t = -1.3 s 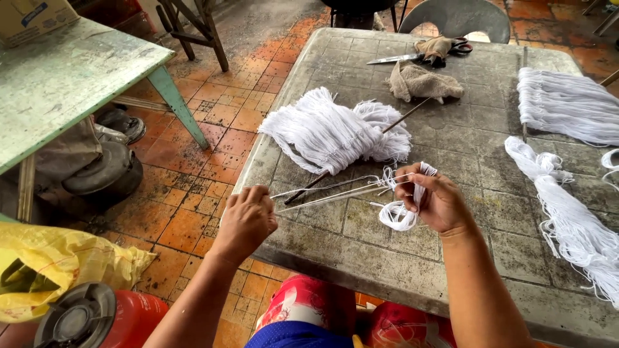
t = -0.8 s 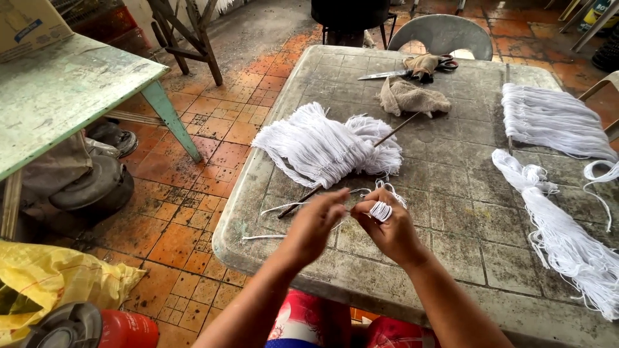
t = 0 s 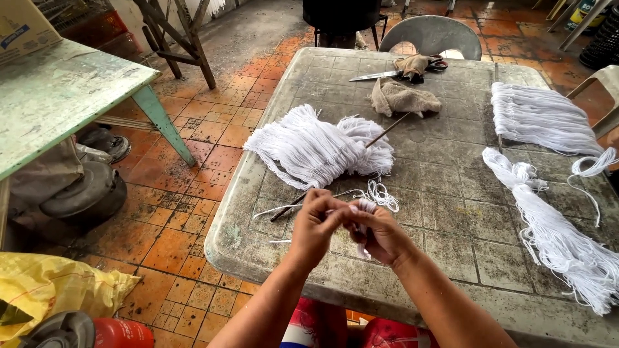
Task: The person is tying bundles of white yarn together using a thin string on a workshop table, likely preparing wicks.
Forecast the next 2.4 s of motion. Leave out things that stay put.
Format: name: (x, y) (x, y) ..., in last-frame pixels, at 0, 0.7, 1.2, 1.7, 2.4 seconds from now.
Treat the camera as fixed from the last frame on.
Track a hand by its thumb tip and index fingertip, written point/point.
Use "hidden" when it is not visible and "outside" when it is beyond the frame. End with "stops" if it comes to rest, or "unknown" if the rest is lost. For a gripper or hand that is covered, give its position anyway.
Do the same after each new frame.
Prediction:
small white yarn bundle: (364, 218) (377, 213) (372, 214) (450, 202) (415, 205)
thin white string: (350, 201) (347, 204) (349, 206) (371, 190) (346, 185)
left hand: (351, 212)/(348, 215) (345, 210)/(342, 209) (346, 208)/(345, 205) (340, 191)/(339, 191) (318, 178)/(322, 186)
right hand: (350, 210)/(351, 214) (350, 211)/(351, 209) (363, 220)/(357, 220) (486, 162)/(519, 141) (377, 196)/(374, 191)

